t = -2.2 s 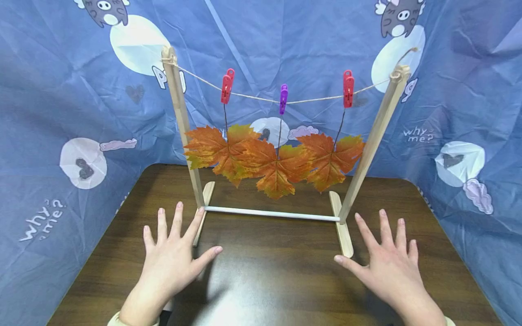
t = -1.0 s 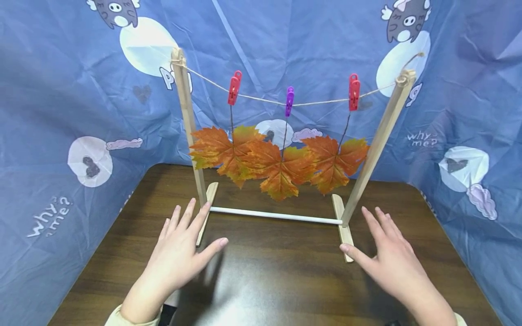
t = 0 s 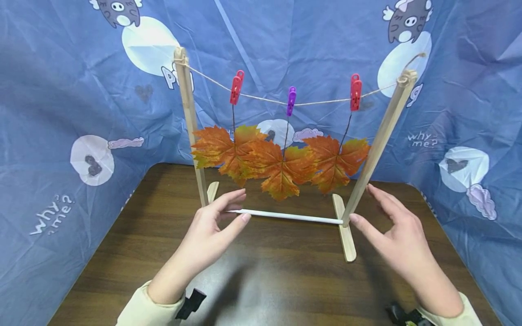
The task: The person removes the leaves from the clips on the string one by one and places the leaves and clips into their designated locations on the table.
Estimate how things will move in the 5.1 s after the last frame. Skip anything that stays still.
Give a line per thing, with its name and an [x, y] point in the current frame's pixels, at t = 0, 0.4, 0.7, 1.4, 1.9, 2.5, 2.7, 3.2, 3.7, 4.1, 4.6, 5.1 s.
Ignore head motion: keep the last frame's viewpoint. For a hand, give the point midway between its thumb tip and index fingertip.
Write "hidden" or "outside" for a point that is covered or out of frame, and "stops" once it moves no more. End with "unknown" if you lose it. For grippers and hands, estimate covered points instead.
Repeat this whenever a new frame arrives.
red clothespin: [356, 92] [356, 92] [356, 92] [356, 92] [356, 92] [356, 92] [356, 92] [356, 92] [355, 95] [354, 97] [353, 95] [359, 80]
left hand: [247, 202] [263, 194] [273, 186] [293, 166] [307, 154] [325, 135] [330, 129] [341, 123] [348, 126] [347, 127] [344, 127] [342, 127]
right hand: [351, 199] [353, 186] [363, 168] [367, 136] [366, 110] [356, 83] [351, 81] [343, 81] [345, 84] [342, 90] [345, 87] [355, 70]

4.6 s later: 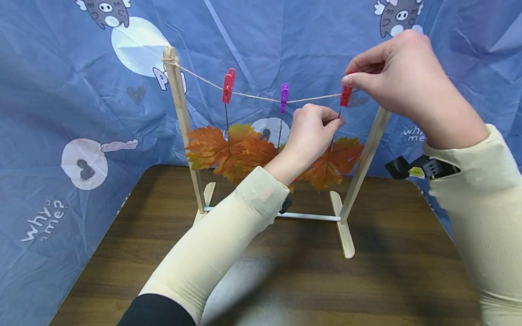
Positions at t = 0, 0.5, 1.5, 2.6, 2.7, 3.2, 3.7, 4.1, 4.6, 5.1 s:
orange maple leaf: [330, 164] [331, 166] [335, 198] [323, 227] [321, 230] [310, 242] [296, 251] [283, 255] [266, 263] [240, 272]
red clothespin: [347, 91] [352, 75] [360, 82] [354, 137] [355, 140] [353, 157] [345, 173] [341, 181] [337, 192] [332, 200]
left hand: [338, 124] [336, 124] [341, 155] [329, 185] [327, 188] [317, 203] [303, 211] [291, 215] [277, 219] [259, 224]
right hand: [338, 83] [348, 65] [360, 78] [352, 135] [351, 137] [349, 156] [343, 170] [341, 180] [335, 190] [331, 199]

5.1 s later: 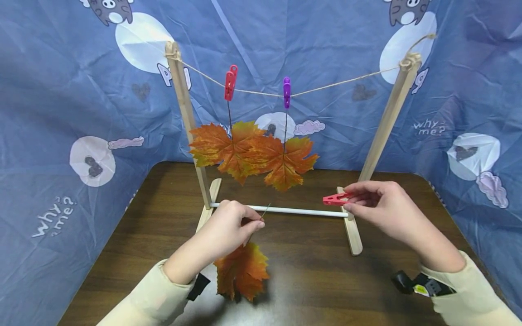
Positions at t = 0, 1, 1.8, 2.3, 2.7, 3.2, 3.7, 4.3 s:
orange maple leaf: [242, 270] [215, 285] [219, 292] stops
red clothespin: [337, 199] [328, 220] [325, 227] [326, 228] [326, 228] [326, 229] [326, 231] [326, 234]
left hand: [262, 222] [242, 236] [241, 248] [246, 251] [247, 251] [247, 250] [248, 252] [248, 254]
right hand: [336, 198] [327, 219] [324, 227] [325, 228] [325, 228] [325, 231] stops

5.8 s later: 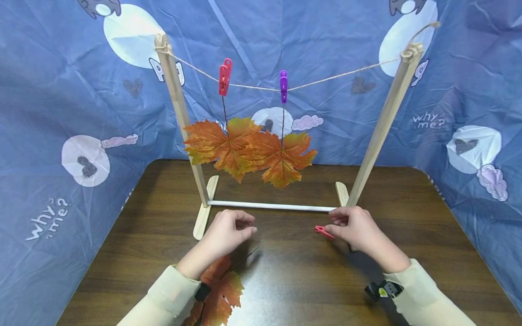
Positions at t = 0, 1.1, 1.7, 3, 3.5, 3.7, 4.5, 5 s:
left hand: [253, 222] [253, 208] [259, 196] [258, 179] [260, 167] [261, 162] [265, 139] [267, 126]
right hand: [322, 219] [318, 208] [313, 198] [312, 173] [312, 159] [312, 151] [302, 113] [297, 92]

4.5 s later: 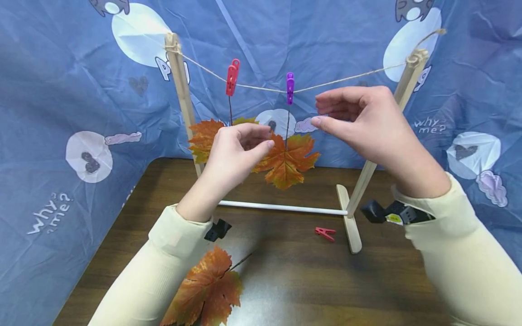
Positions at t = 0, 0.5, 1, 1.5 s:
left hand: [270, 140] [272, 127] [279, 122] [287, 123]
right hand: [308, 114] [304, 94] [293, 81] [284, 83]

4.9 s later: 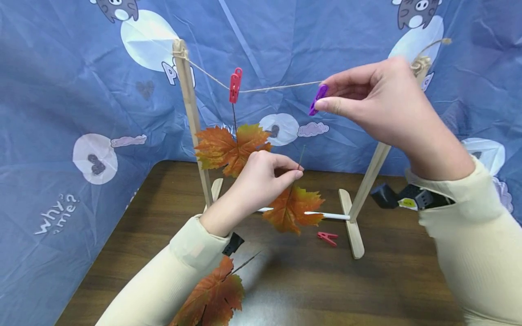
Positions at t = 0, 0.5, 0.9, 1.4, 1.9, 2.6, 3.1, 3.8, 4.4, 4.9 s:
orange maple leaf: [292, 208] [286, 218] [278, 225] [266, 235] [254, 246] [233, 262] [222, 279] [218, 286] [219, 291] [220, 293]
purple clothespin: [318, 100] [323, 125] [331, 138] [339, 153] [336, 173] [331, 196] [328, 210] [325, 232] [325, 244] [326, 246]
left hand: [297, 173] [292, 182] [286, 188] [276, 198] [268, 203] [255, 213] [244, 226] [238, 236] [239, 243] [239, 245]
right hand: [312, 103] [317, 127] [324, 139] [331, 150] [330, 172] [328, 196] [325, 208] [323, 232] [325, 246] [327, 247]

